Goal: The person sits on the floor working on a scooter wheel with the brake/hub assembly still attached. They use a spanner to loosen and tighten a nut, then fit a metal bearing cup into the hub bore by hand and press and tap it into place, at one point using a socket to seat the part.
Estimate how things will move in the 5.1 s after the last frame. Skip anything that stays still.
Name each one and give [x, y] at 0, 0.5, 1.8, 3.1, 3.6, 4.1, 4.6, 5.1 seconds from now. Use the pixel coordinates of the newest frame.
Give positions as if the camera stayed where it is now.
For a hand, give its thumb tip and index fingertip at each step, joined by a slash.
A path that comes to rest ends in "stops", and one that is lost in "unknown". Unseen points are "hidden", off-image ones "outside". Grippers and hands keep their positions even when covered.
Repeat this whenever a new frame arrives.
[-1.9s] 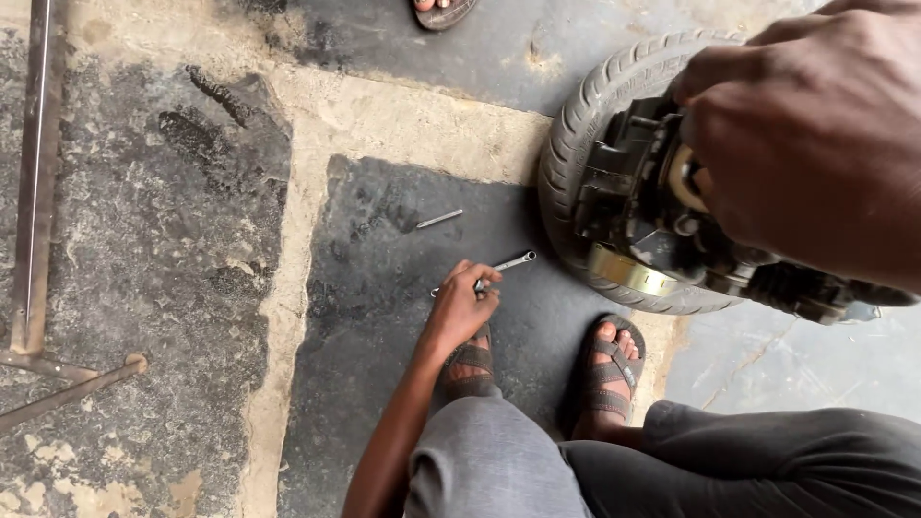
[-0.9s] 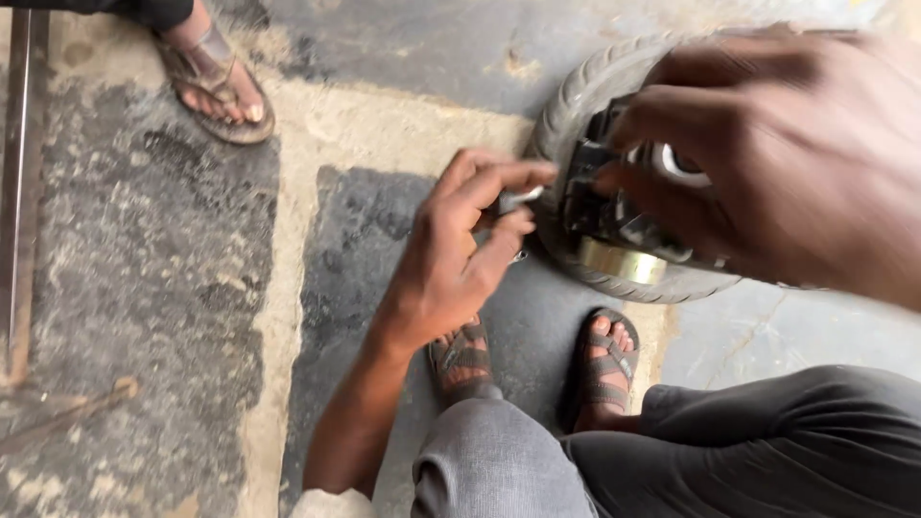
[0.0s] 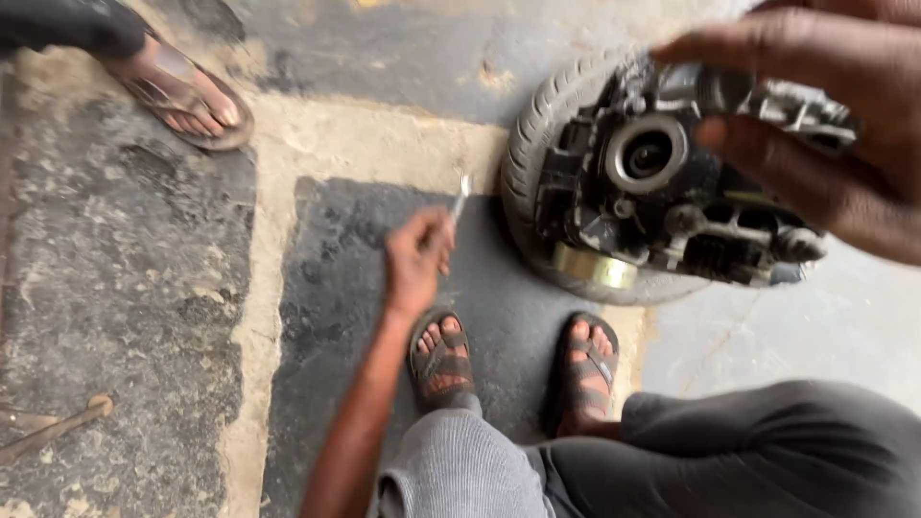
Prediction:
silver ring spanner: [453, 216] [576, 185] [582, 191] [582, 189] [585, 186] [567, 186] [605, 177] [643, 168]
small socket tool with knurled knob: [719, 91] [684, 88] [656, 123] hidden hidden hidden hidden [808, 135]
left hand: [451, 226]/[456, 223] [572, 180]/[569, 194] [578, 205]/[555, 237] [577, 208]/[558, 220] [572, 199]/[551, 205] [583, 191]/[555, 201] [628, 136]/[610, 137] [626, 175]/[638, 142]
right hand: [705, 137]/[667, 69] [672, 120]/[663, 73] [651, 158]/[634, 102] [634, 188]/[614, 118] [653, 181]/[628, 138] [723, 156]/[722, 106] [765, 297]/[795, 254] [801, 172]/[830, 108]

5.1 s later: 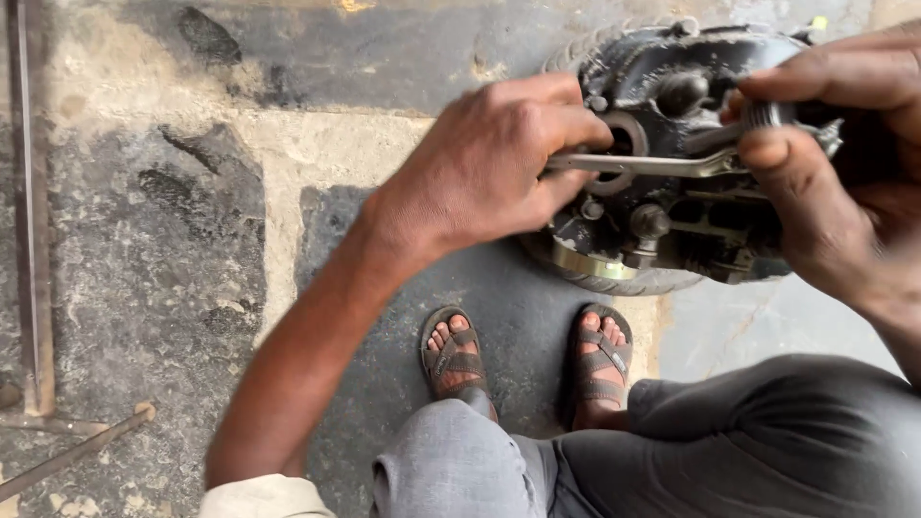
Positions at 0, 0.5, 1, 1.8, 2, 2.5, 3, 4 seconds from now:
silver ring spanner: [604, 163] [622, 170] [609, 171] [601, 174] [596, 180] [594, 177] [573, 185] [532, 162]
small socket tool with knurled knob: [755, 121] [801, 64] [733, 94] [717, 105] [712, 103] [714, 99] [717, 96] [709, 116]
left hand: [586, 172]/[594, 138] [598, 168]/[600, 155] [600, 161]/[595, 149] [589, 170]/[598, 153] [588, 174]/[597, 155] [587, 178]/[591, 155] [567, 190]/[577, 167] [532, 158]/[516, 170]
right hand: [749, 160]/[777, 92] [833, 79]/[837, 51] [751, 98]/[756, 64] [719, 110]/[725, 78] [719, 105]/[729, 68] [716, 103]/[728, 69] [727, 110]/[742, 78] [712, 115]/[726, 89]

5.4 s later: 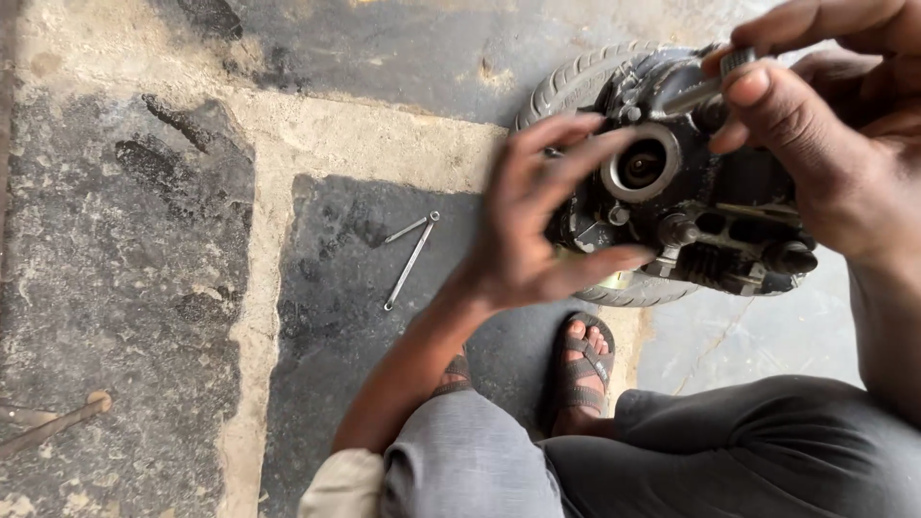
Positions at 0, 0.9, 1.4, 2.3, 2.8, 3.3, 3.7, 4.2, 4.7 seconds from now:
small socket tool with knurled knob: [724, 75] [645, 119] [610, 139] hidden hidden hidden hidden hidden hidden
left hand: [642, 254]/[617, 142] [674, 188]/[700, 126] [638, 158]/[626, 109] [661, 161]/[610, 124] [634, 153]/[666, 131] [621, 142]/[658, 128] [644, 153]/[607, 161] [633, 164]/[613, 138] [635, 162]/[626, 144]
right hand: [735, 90]/[748, 52] [657, 157]/[692, 56] [751, 80]/[731, 74] [749, 78]/[716, 97] [760, 71]/[723, 101] [759, 72]/[730, 106] [752, 73]/[723, 102] [748, 76]/[717, 105] [770, 81]/[733, 115]

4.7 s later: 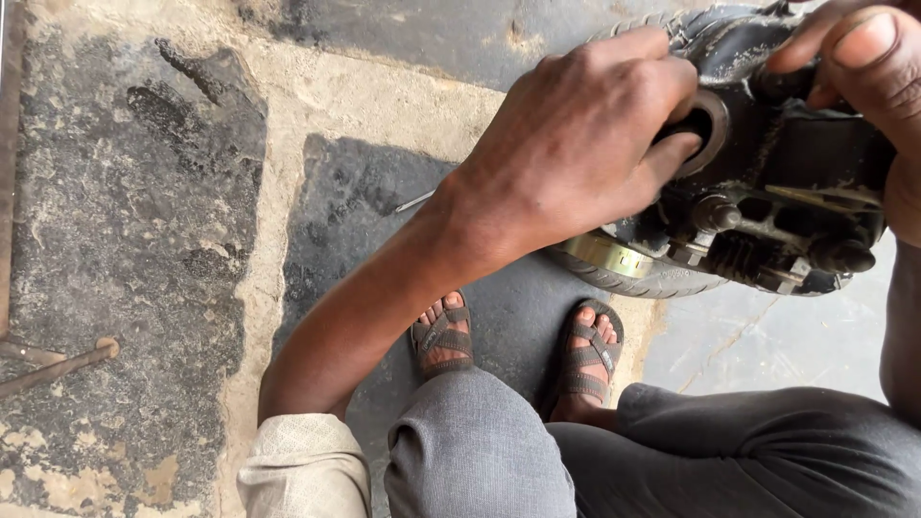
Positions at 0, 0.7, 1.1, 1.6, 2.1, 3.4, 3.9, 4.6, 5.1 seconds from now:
left hand: [692, 136]/[685, 114] [676, 143]/[683, 130] [677, 120]/[670, 116] [667, 148]/[670, 127] [656, 135]/[647, 130] [660, 124]/[655, 125] [484, 142]/[484, 127] [675, 154]/[689, 143] [746, 142]/[762, 103]
right hand: [864, 46]/[806, 88] [844, 59]/[788, 58] [860, 54]/[811, 43] [843, 64]/[826, 61] outside/[813, 48] [801, 116]/[805, 96] [757, 122]/[795, 98] [726, 182]/[746, 142] [760, 130]/[761, 61]

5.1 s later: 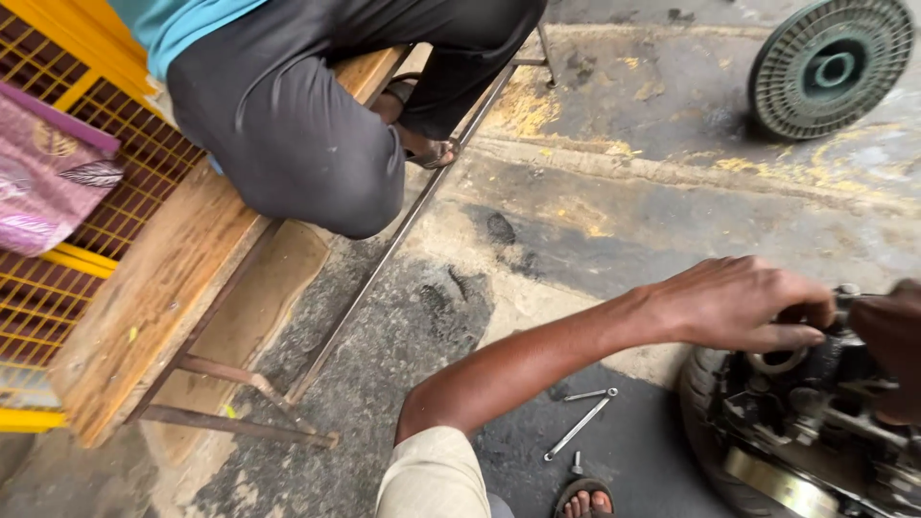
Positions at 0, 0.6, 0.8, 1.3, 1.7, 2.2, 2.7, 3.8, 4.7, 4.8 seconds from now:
small socket tool with knurled knob: [577, 463] [577, 463] [577, 463] [577, 463] [577, 463] [577, 463] [577, 463] hidden [581, 373] [627, 334]
left hand: [813, 347]/[823, 325] [824, 348]/[816, 328] [809, 349]/[806, 332] [783, 356]/[780, 339] [773, 354]/[783, 338] [768, 356]/[771, 350] [751, 362]/[741, 352] [733, 338]/[744, 322] [588, 376]/[591, 360] [627, 339]/[631, 320]
right hand: [887, 383]/[872, 325] [859, 427]/[855, 371] [874, 427]/[867, 385] [869, 412]/[861, 369] [822, 394]/[847, 351] [813, 388]/[842, 354] [822, 394]/[849, 374] [828, 379]/[850, 350] [837, 414]/[772, 315] [833, 412]/[773, 313]

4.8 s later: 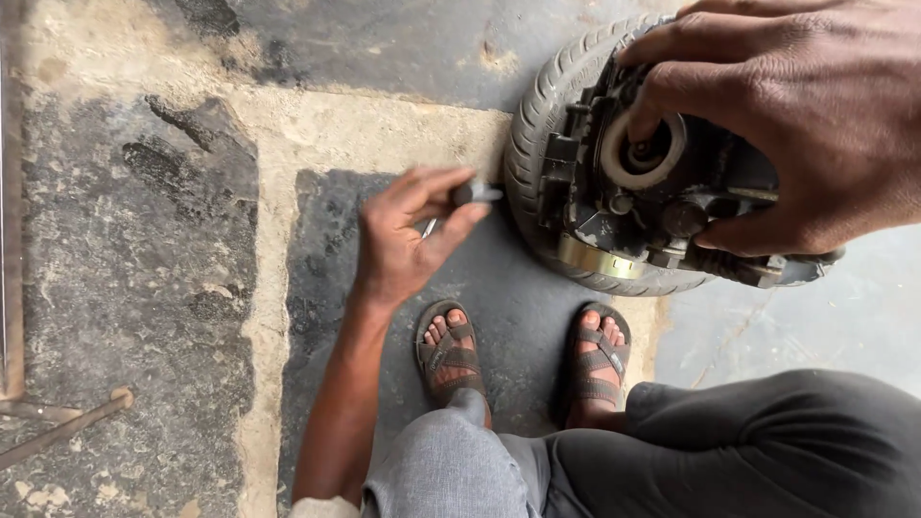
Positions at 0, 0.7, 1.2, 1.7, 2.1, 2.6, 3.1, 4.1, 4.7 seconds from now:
small socket tool with knurled knob: [475, 191] [643, 161] [642, 157] [642, 160] [639, 162] hidden hidden hidden hidden
left hand: [475, 210]/[473, 179] [628, 186]/[647, 137] [627, 179]/[651, 139] [630, 186]/[646, 141] [631, 189]/[644, 146] [617, 169]/[603, 142] [620, 170]/[632, 154] [623, 182]/[616, 166] [613, 187]/[606, 169]
right hand: [710, 229]/[640, 121] [694, 254]/[633, 112] [699, 252]/[639, 109] [702, 252]/[642, 113] [682, 244]/[598, 50] [691, 247]/[608, 34] [693, 245]/[602, 39] [696, 177]/[723, 140] [706, 167]/[729, 140]

